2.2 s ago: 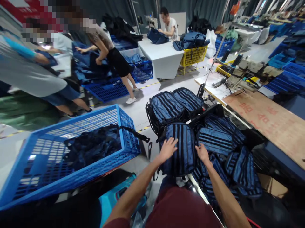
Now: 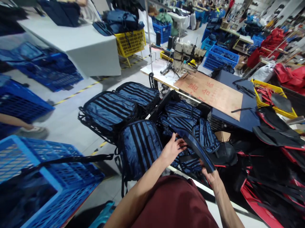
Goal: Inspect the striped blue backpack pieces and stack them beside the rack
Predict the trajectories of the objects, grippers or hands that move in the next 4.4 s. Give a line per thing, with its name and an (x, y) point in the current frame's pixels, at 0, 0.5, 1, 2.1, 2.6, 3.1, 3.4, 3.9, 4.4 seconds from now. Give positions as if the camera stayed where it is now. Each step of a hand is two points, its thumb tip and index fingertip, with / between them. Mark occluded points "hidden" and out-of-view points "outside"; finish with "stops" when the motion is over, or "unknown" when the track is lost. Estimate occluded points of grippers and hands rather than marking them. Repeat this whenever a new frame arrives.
striped blue backpack panel: (195, 149) (184, 146) (185, 142) (187, 145) (187, 142) (224, 165) (216, 148) (197, 149) (197, 176)
left hand: (175, 132)/(180, 134) (186, 162)/(185, 152) (184, 139)/(184, 138) (192, 150)/(187, 155) (198, 138)/(192, 142) (141, 124)/(134, 124) (175, 132)/(173, 128) (209, 165)/(214, 150) (181, 171)/(173, 173)

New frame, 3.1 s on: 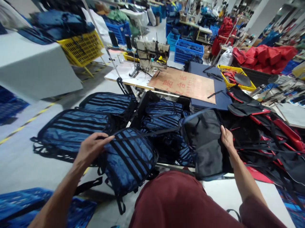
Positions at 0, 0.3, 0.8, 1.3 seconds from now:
striped blue backpack panel: (205, 143) (196, 131) (176, 137) (181, 161)
left hand: (114, 132)/(106, 134) (152, 128)/(151, 126) (189, 147)/(191, 133) (165, 162)/(159, 166)
right hand: (223, 123)/(221, 131) (202, 131)/(199, 131) (198, 139)/(194, 129) (200, 164)/(202, 156)

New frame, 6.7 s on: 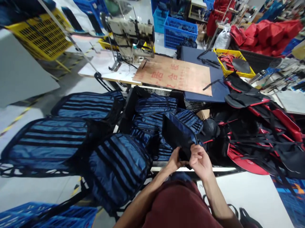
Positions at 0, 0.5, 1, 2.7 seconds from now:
striped blue backpack panel: (179, 134) (179, 141) (163, 166) (198, 155)
right hand: (196, 146)/(198, 144) (194, 139)/(189, 136) (179, 167)/(174, 171) (213, 130)/(212, 134)

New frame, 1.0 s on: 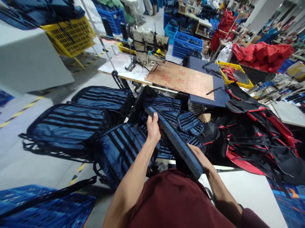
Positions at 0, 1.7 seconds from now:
striped blue backpack panel: (175, 144) (203, 140)
left hand: (158, 113)/(158, 113) (116, 135)/(109, 132)
right hand: (189, 144)/(183, 151) (216, 123)/(214, 128)

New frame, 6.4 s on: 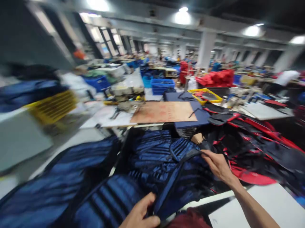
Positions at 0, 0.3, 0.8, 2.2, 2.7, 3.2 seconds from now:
striped blue backpack panel: (183, 184) (171, 181) (108, 219) outside stops
left hand: (159, 222)/(158, 212) (122, 215)/(121, 212) outside/(29, 222) (154, 179)/(153, 179) (176, 169)/(174, 164) (179, 170)/(179, 172)
right hand: (204, 156)/(199, 153) (179, 154)/(180, 151) (116, 167)/(121, 170) unknown

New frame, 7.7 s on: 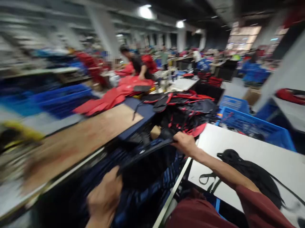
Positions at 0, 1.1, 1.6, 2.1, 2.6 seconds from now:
striped blue backpack panel: (145, 174) (104, 219) outside hidden hidden
right hand: (168, 144)/(172, 142) (126, 158)/(129, 151) (106, 206)/(108, 198) unknown

